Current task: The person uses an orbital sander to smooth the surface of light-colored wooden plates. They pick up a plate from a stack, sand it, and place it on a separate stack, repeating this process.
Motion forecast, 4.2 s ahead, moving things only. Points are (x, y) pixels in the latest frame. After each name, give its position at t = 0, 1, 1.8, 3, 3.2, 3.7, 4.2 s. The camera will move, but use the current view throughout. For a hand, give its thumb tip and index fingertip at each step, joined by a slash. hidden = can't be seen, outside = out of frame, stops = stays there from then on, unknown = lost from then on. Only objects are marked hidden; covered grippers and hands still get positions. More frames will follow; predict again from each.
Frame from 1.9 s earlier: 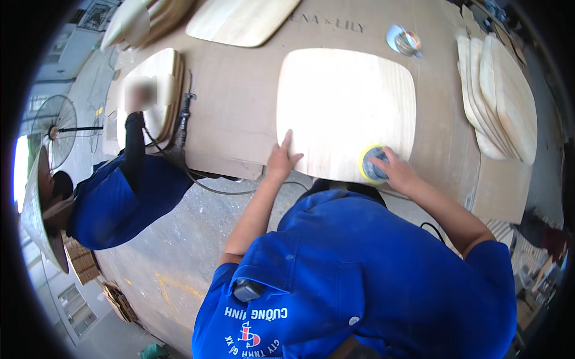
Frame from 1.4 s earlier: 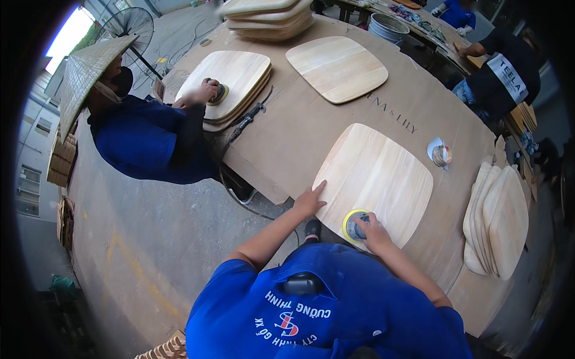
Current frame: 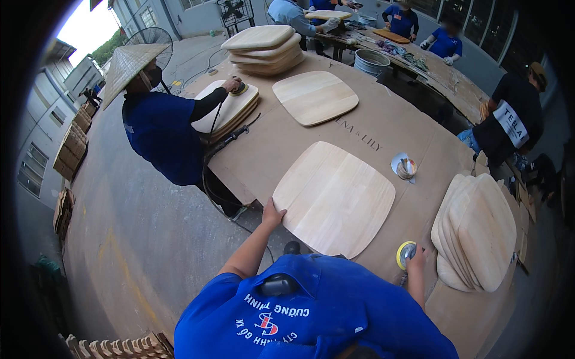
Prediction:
pale wooden plate: (333, 199) (334, 199) (332, 191) (318, 106) (318, 102) (315, 96) (314, 96)
left hand: (285, 212)/(270, 197) (294, 195)/(284, 189) (297, 181)/(287, 181) (293, 117)/(291, 117) (292, 113)/(291, 115) (286, 104)/(282, 102) (287, 100)/(273, 95)
right hand: (406, 259)/(418, 243) (364, 244)/(369, 251) (377, 228)/(375, 238) (345, 130)/(344, 135) (339, 132)/(342, 138) (327, 128)/(333, 133) (326, 129)/(332, 133)

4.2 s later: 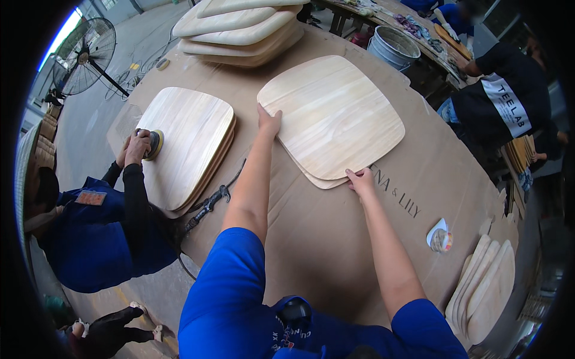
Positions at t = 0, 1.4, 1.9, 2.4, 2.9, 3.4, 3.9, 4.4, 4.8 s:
pinkish wooden plate: (492, 292) (492, 292) (492, 292) (492, 294) (473, 314) (462, 317) (411, 290) (398, 342) (389, 335)
left hand: (280, 112)/(257, 103) (353, 315)/(359, 303) (385, 328)/(388, 317) (374, 330)/(376, 318) (450, 310)/(442, 300) (440, 326)/(441, 313) outside/(381, 332) outside outside
right hand: (345, 170)/(353, 174) (359, 347)/(357, 343) (466, 327)/(459, 324) (474, 313)/(466, 313) (452, 334)/(441, 332) (473, 341)/(467, 333) (424, 306)/(409, 296) (368, 342)/(365, 333) (426, 340)/(460, 330)

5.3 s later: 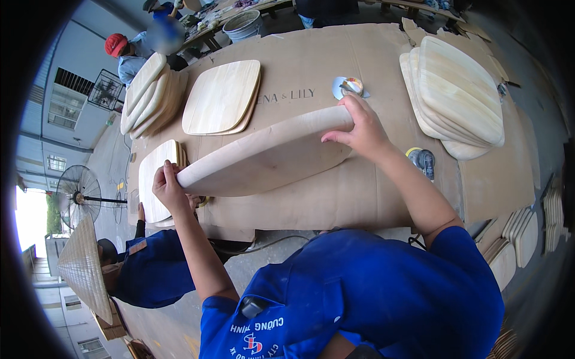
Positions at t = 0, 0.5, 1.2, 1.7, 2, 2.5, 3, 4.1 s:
pinkish wooden plate: (268, 156) (296, 167) (332, 180) stops
left hand: (166, 161)/(175, 167) (192, 191)/(204, 193) (314, 212)/(309, 197) (367, 209)/(377, 189) (357, 196)/(367, 177) (356, 167)/(364, 147) (354, 143)/(352, 122) (313, 164)/(292, 157)
right hand: (323, 140)/(341, 107) (395, 121)/(378, 142) (397, 200)/(402, 202) (416, 169)/(419, 151) (416, 169)/(417, 153) (416, 171)/(417, 153) (418, 170)/(419, 153) (421, 167)/(422, 149)

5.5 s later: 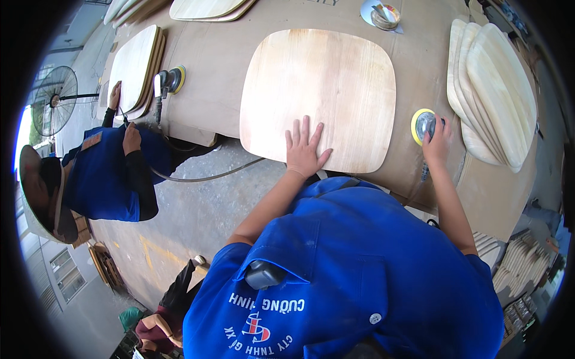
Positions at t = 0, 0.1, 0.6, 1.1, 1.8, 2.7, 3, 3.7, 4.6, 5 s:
pinkish wooden plate: (318, 99) (318, 99) (318, 99) (318, 99) (318, 99) (317, 99) (314, 98) (305, 85) (253, 16) outside
left hand: (328, 150)/(317, 123) (308, 147)/(291, 122) (339, 165)/(339, 137) (377, 160)/(391, 140) (374, 95)/(377, 71) (258, 142)/(251, 143) (251, 135)/(244, 138) (262, 112)/(268, 107) (202, 43)/(209, 39) (194, 16)/(200, 14)
right hand: (428, 134)/(436, 115) (428, 134)/(436, 115) (426, 134)/(435, 116) (425, 136)/(433, 117) (425, 136)/(434, 118) (378, 136)/(383, 130) (382, 127)/(384, 128) (382, 108)/(373, 111) (312, 27)/(315, 30) outside

